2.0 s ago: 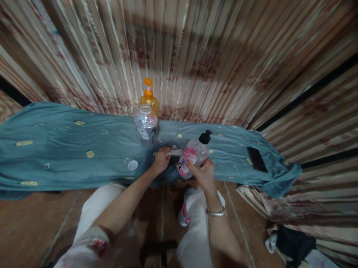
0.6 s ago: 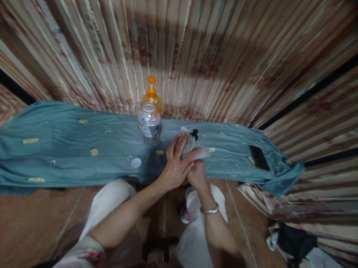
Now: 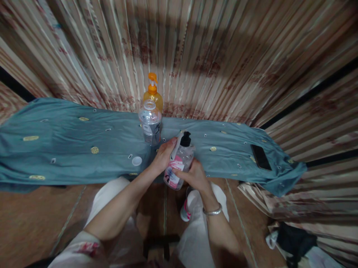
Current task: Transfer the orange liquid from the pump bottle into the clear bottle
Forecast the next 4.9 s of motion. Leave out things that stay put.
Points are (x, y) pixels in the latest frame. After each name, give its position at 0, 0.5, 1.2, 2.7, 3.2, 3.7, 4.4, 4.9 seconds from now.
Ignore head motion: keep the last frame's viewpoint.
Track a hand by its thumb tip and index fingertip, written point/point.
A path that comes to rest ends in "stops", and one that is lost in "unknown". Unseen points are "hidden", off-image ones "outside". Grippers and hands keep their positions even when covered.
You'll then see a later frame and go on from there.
pink-labelled bottle with black pump: (179, 163) (173, 167) (184, 155) (191, 114) (195, 109) (199, 113) (196, 111) (196, 111)
white tissue: (177, 144) (175, 140) hidden (176, 152) (174, 152) (172, 148) (169, 149) (154, 153)
left hand: (178, 137)/(182, 148) (175, 139)/(176, 149) (178, 153)/(180, 164) (167, 165)/(175, 152) (165, 165)/(170, 149) (170, 162)/(167, 145) (169, 156)/(165, 142) (151, 140)/(135, 124)
right hand: (172, 169)/(175, 163) (170, 175)/(172, 168) (184, 161)/(188, 157) (188, 119)/(192, 120) (196, 121)/(199, 118) (202, 117)/(200, 119) (201, 139)/(203, 134) (156, 145)/(162, 128)

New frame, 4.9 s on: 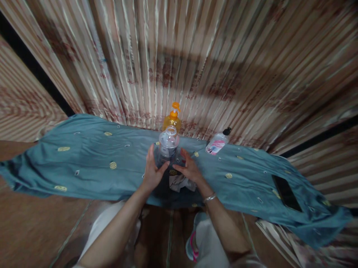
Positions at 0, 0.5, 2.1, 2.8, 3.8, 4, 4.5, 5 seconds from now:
orange bottle: (172, 124) (172, 124) (187, 132) (206, 178) (197, 200) (196, 195) (192, 186) (192, 184)
orange pump head with tube: (175, 112) (175, 112) (199, 112) (232, 141) (219, 171) (217, 167) (212, 156) (213, 156)
right hand: (172, 166)/(178, 148) (163, 163)/(169, 145) (184, 132)/(195, 125) (209, 175)/(217, 160) (202, 174)/(199, 170) (203, 173)/(205, 160) (202, 165)/(205, 154) (200, 163)/(206, 155)

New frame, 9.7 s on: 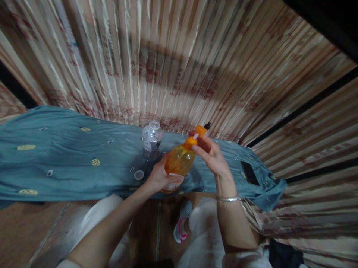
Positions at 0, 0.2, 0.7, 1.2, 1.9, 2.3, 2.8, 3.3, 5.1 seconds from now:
orange pump head with tube: (195, 138) (195, 138) (210, 125) (260, 95) (338, 76) (322, 84) (349, 77) (216, 125) (178, 144)
right hand: (190, 147)/(190, 139) (185, 148)/(187, 141) (200, 134)/(199, 133) (243, 107)/(237, 107) (310, 91)/(295, 99) (303, 96)/(290, 101) (317, 88)/(308, 90) (206, 125)/(211, 119) (176, 147)/(175, 141)

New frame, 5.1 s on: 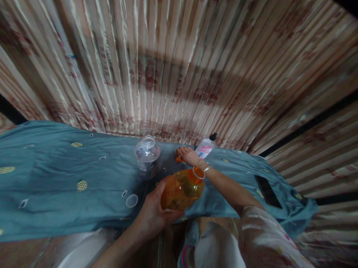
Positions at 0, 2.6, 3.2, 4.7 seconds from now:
clear plastic bottle: (148, 158) hidden (218, 168) (219, 184)
orange bottle: (181, 191) (159, 171) (173, 172) (182, 179)
left hand: (184, 211)/(175, 178) (170, 192)/(154, 168) (181, 188)/(167, 167) (180, 195)/(174, 173)

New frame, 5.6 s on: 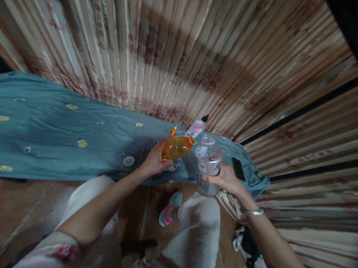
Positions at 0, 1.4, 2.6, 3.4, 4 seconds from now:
clear plastic bottle: (209, 165) (209, 161) (215, 158) (214, 157) (217, 161)
right hand: (203, 176)/(206, 163) (203, 174)/(211, 160) (214, 171)/(222, 156) (218, 168)/(223, 153) (224, 171)/(227, 156)

